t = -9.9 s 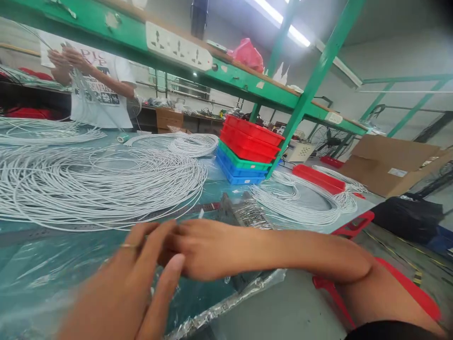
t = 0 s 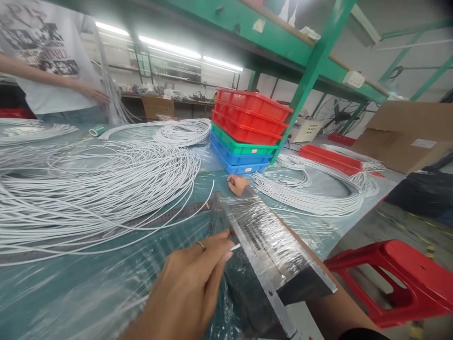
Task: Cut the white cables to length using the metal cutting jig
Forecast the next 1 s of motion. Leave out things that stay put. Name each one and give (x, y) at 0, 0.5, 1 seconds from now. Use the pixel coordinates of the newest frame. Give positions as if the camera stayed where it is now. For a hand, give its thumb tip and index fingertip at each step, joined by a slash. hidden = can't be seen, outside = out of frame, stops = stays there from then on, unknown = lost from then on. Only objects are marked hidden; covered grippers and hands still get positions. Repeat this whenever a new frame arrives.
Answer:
white cable: (232, 248) outside outside
left hand: (224, 253)/(241, 246) (224, 258)/(236, 262) (231, 267)/(234, 265)

